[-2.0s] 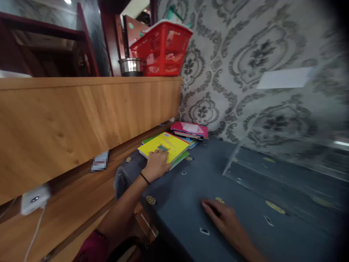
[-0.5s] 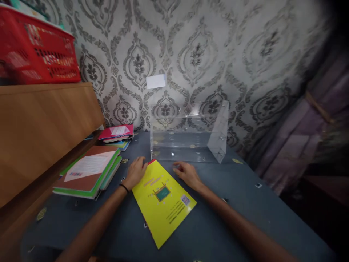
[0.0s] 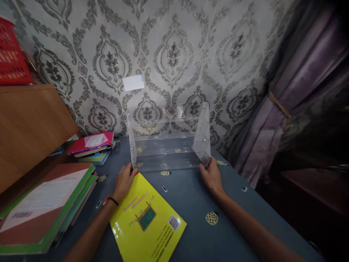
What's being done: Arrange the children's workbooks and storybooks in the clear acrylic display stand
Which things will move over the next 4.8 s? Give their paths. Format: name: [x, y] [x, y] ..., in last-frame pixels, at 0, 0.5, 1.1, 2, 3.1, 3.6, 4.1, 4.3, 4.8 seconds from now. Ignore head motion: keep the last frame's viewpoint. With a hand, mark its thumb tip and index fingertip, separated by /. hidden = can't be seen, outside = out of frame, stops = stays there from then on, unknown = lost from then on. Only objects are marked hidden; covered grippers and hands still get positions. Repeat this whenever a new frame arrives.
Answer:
yellow math workbook: [146, 218] [146, 218] [146, 218] [146, 218] [144, 221] [151, 223] [154, 219] [156, 216] [160, 222]
left hand: [136, 169]/[135, 172] [133, 169]/[132, 173] [131, 170]/[129, 174] [132, 175]/[136, 171] [136, 177]/[141, 169] [133, 184]/[131, 182] [132, 186]/[132, 181] [131, 187]/[129, 185] [147, 204]/[154, 190]
right hand: [201, 163]/[206, 155] [198, 165]/[199, 156] [197, 165]/[197, 155] [202, 162]/[201, 157] [207, 164]/[209, 156] [204, 168]/[206, 160] [205, 168]/[207, 161] [203, 170]/[207, 161] [148, 209]/[143, 192]

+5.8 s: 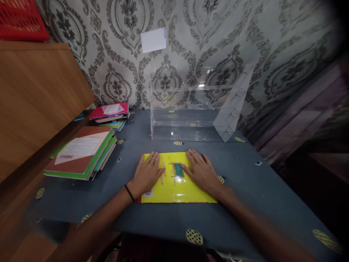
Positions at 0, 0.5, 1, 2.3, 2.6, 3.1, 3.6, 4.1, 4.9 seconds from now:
yellow math workbook: [174, 176] [171, 176] [172, 175] [170, 173] [171, 170] [168, 171] [167, 166] [161, 168] [166, 182]
left hand: [164, 168]/[161, 156] [154, 166]/[151, 155] [153, 165]/[151, 155] [166, 199]/[172, 190] [165, 193]/[169, 191] [160, 186]/[162, 190] [144, 166]/[144, 176] [137, 164]/[136, 170] [144, 163]/[146, 157]
right hand: [182, 164]/[183, 153] [165, 186]/[162, 169] [194, 195]/[195, 171] [205, 201]/[197, 184] [206, 192]/[196, 186] [196, 179]/[188, 170] [194, 170]/[191, 168] [183, 166]/[184, 162] [178, 168]/[175, 170]

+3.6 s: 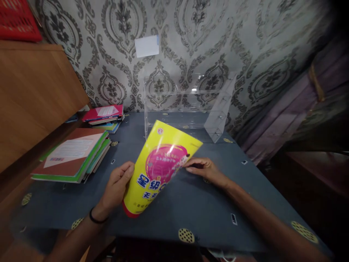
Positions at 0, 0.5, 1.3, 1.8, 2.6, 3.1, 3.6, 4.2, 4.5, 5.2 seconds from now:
yellow math workbook: [159, 166] [153, 169] [158, 182] [160, 183] [160, 184] [160, 184] [152, 185] [153, 184] [154, 184] [151, 181]
left hand: [136, 166]/[136, 176] [130, 165]/[129, 171] [137, 164]/[140, 158] [141, 163]/[141, 152] [146, 162]/[148, 152] [143, 162]/[143, 152] [145, 155]/[150, 150] [169, 167]/[174, 161] [171, 181]/[179, 176] [156, 234]/[171, 235]
right hand: [185, 169]/[182, 168] [174, 165]/[176, 161] [170, 168]/[168, 170] [148, 165]/[148, 153] [166, 162]/[164, 153] [166, 162]/[164, 153] [168, 165]/[169, 160] [181, 160]/[173, 149] [178, 162]/[172, 151] [177, 162]/[172, 157]

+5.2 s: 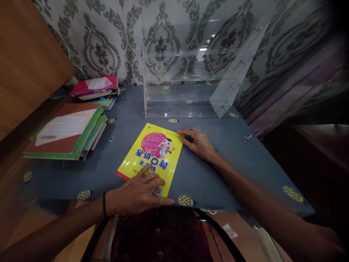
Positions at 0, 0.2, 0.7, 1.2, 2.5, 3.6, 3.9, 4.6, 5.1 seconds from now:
yellow math workbook: [153, 156] [152, 154] [144, 144] [146, 147] [160, 155] [164, 163] [163, 162] [157, 153] [157, 154]
left hand: [159, 200]/[173, 201] [155, 194]/[168, 198] [145, 161]/[144, 164] [145, 148]/[141, 136] [140, 156]/[137, 150] [142, 145]/[144, 142] [143, 143]/[145, 140] [137, 128]/[138, 129] [136, 131]/[138, 128]
right hand: [180, 137]/[174, 133] [181, 136]/[176, 134] [177, 146]/[174, 149] [152, 134]/[148, 127] [162, 133]/[152, 129] [153, 197]/[146, 176] [171, 167]/[167, 153] [158, 128]/[158, 121] [163, 145]/[161, 134]

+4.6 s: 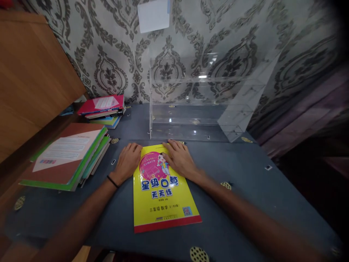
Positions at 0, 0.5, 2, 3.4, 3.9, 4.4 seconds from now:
yellow math workbook: [161, 182] [161, 184] [161, 185] [162, 180] [161, 179] [167, 163]
left hand: [140, 151]/[141, 152] [139, 155]/[142, 151] [163, 173]/[166, 170] [139, 161]/[133, 152] [141, 150]/[147, 152] [151, 168]/[151, 158]
right hand: [163, 152]/[162, 144] [169, 173]/[166, 160] [175, 168]/[182, 174] [177, 170]/[172, 161] [180, 168]/[170, 160] [192, 157]/[182, 149]

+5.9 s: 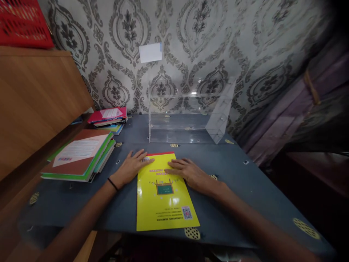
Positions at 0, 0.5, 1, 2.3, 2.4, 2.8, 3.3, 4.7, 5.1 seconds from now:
yellow math workbook: [164, 188] [163, 187] [164, 189] [163, 187] [163, 186] [163, 187] [164, 186] [156, 166] [156, 167]
left hand: [142, 165]/[153, 161] [142, 163]/[144, 164] [146, 163]/[148, 162] [184, 229]/[195, 223] [175, 213]/[183, 207] [141, 169]/[143, 166] [141, 170]/[143, 166] [147, 188]/[149, 187] [160, 194]/[165, 190]
right hand: [175, 174]/[163, 172] [147, 171]/[143, 162] [172, 161]/[165, 156] [170, 164]/[167, 156] [171, 164]/[166, 158] [152, 166]/[141, 156] [162, 163]/[157, 155] [175, 203]/[161, 193] [175, 202]/[170, 177]

